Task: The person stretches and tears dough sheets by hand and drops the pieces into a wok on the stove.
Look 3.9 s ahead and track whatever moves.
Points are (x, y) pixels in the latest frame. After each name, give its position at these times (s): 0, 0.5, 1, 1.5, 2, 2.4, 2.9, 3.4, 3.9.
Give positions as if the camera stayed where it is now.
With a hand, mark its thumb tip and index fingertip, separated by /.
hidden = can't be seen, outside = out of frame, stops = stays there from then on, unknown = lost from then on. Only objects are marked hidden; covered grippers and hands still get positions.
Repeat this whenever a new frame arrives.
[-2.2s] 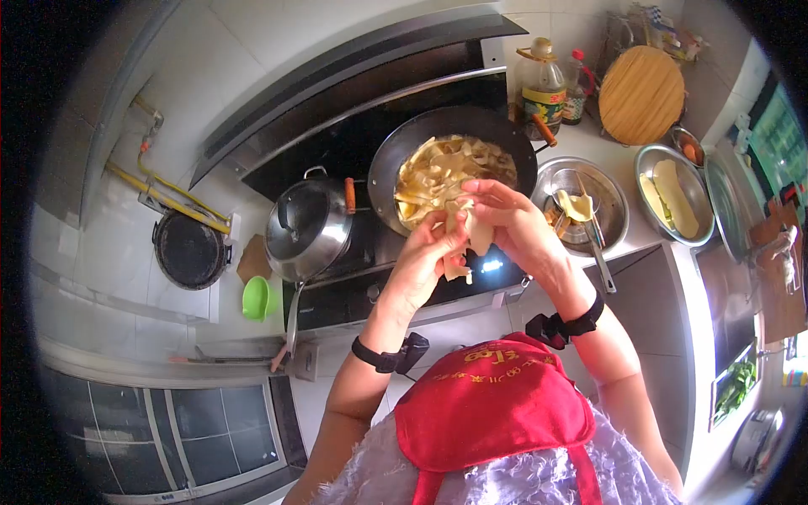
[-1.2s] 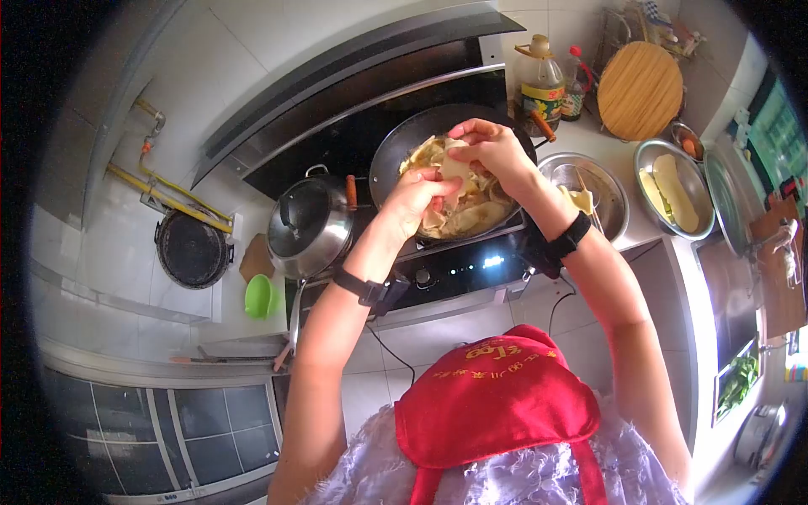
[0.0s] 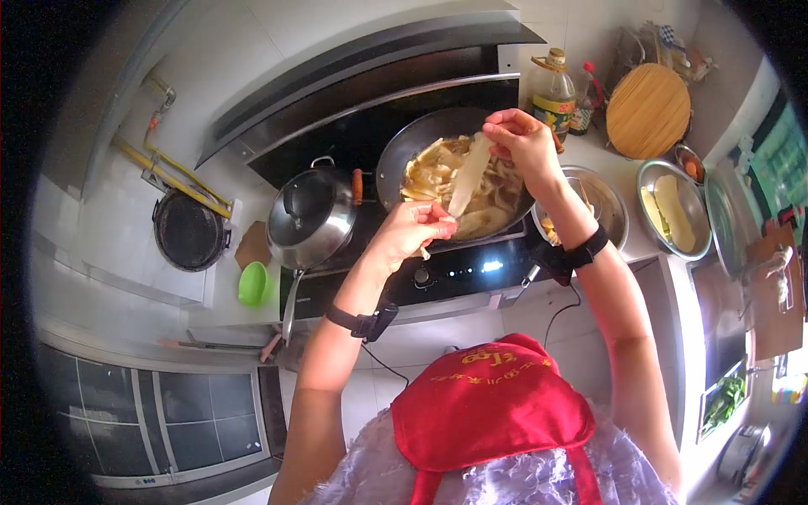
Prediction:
small pale dough strip: (468, 177) (424, 200) (433, 200) (442, 210) hidden hidden hidden hidden hidden
long pale yellow dough sheet: (579, 213) (579, 213) (579, 213) (579, 213) (579, 213) (579, 213) (579, 213) (575, 210) (574, 160)
left hand: (453, 228)/(451, 225) (419, 199)/(416, 180) (412, 180)/(405, 159) (410, 194)/(401, 179) (376, 215)/(378, 207) (353, 257)/(357, 248) (375, 264)/(377, 261) (381, 278)/(384, 273) (429, 249)/(436, 245)
right hand: (488, 127)/(489, 124) (464, 159)/(464, 150) (437, 215)/(433, 215) (466, 217)/(465, 218) (465, 189)/(475, 185) (537, 181)/(538, 183) (591, 213)/(589, 207) (583, 207)/(584, 202) (597, 143)/(600, 140)

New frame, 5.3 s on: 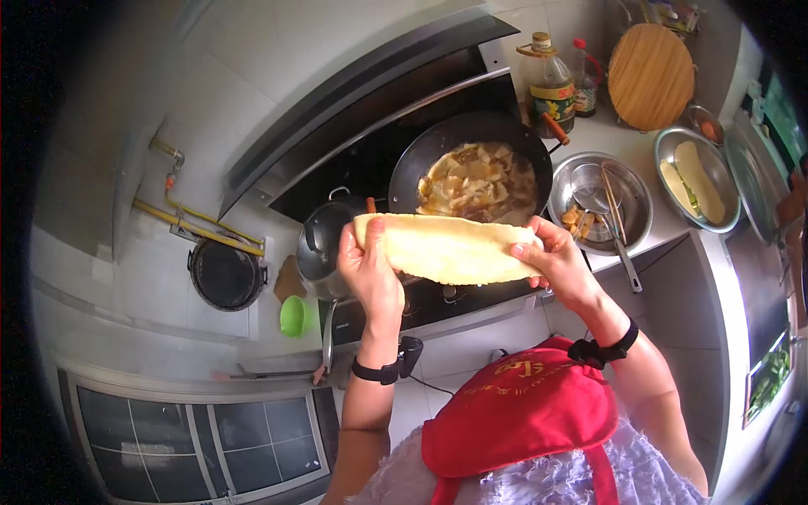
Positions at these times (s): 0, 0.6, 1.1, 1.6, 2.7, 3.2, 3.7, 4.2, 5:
long pale yellow dough sheet: (447, 249) (478, 260) (466, 252) (430, 257) (335, 305) (358, 310) (347, 284) (372, 293) (440, 282)
short pale yellow dough piece: hidden hidden hidden hidden hidden (483, 279) (601, 186) (578, 201) (578, 201)
left hand: (375, 222)/(377, 225) (466, 223)/(435, 211) (423, 171)/(415, 182) (367, 205)/(395, 211) (410, 277)/(415, 263) (373, 276)/(399, 265) (298, 266)/(314, 265) (358, 273)/(377, 248) (440, 238)/(436, 217)
right hand: (514, 245)/(519, 250) (513, 296)/(502, 263) (480, 287)/(476, 287) (456, 278)/(449, 276) (406, 281)/(418, 266) (473, 260)/(473, 251) (608, 172)/(604, 170) (591, 167)/(593, 160) (489, 297)/(490, 304)

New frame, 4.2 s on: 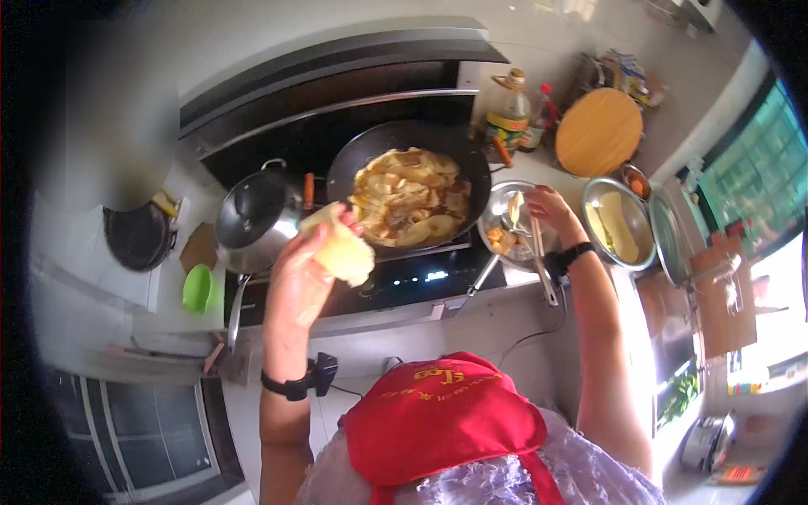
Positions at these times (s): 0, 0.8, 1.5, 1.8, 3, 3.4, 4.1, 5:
long pale yellow dough sheet: (341, 246) (417, 243) (410, 227) (407, 232) (420, 227) (440, 234) (410, 212) (424, 230)
left hand: (321, 227)/(341, 208) (407, 212)/(403, 193) (414, 208)/(401, 178) (385, 190)/(383, 171) (404, 176)/(409, 171) (441, 201)/(445, 195) (368, 131)/(389, 148) (419, 220)/(439, 221)
right hand: (528, 192)/(530, 188) (440, 277)/(435, 287) (434, 271)/(431, 284) (448, 280)/(443, 292) (441, 267)/(428, 272) (443, 259)/(426, 267) (445, 262)/(430, 275) (435, 191)/(416, 175)

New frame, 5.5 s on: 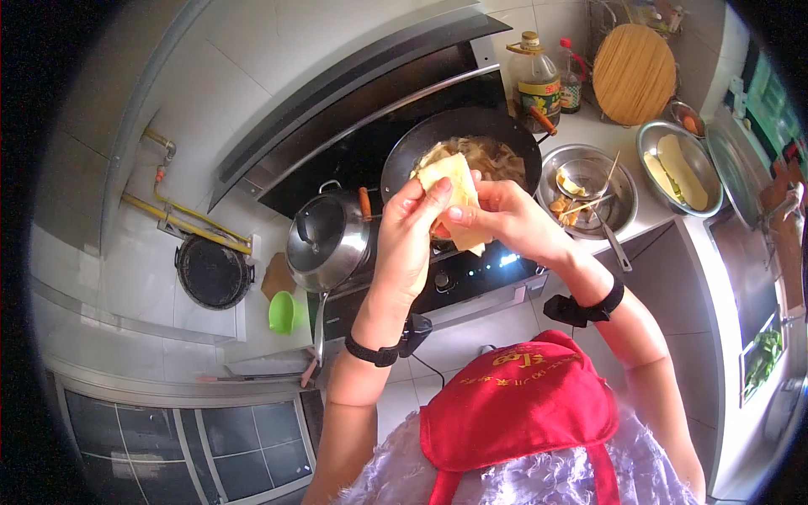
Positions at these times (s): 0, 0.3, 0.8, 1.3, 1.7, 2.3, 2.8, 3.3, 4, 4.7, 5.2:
long pale yellow dough sheet: (456, 196) (454, 214) (429, 205) (433, 181) (439, 192) (462, 188) (451, 190) (448, 191) (441, 177) hidden hidden
left hand: (444, 179)/(461, 168) (440, 177)/(448, 165) (396, 167)/(388, 146) (471, 198)/(390, 141) (445, 187)/(392, 143) (456, 167)/(464, 144) (442, 163)/(439, 141) (427, 158)/(426, 135) (421, 131)/(435, 127) (453, 126)/(440, 135) (419, 266)/(421, 254)
right hand: (463, 194)/(448, 223) (447, 223)/(440, 237) (467, 246)/(458, 255) (476, 224)/(465, 237) (486, 233)/(477, 249) (461, 204)/(461, 196) (465, 231)/(467, 229) (473, 238)/(478, 240) (560, 231)/(553, 221) (613, 235)/(608, 237) (588, 191)/(587, 188)

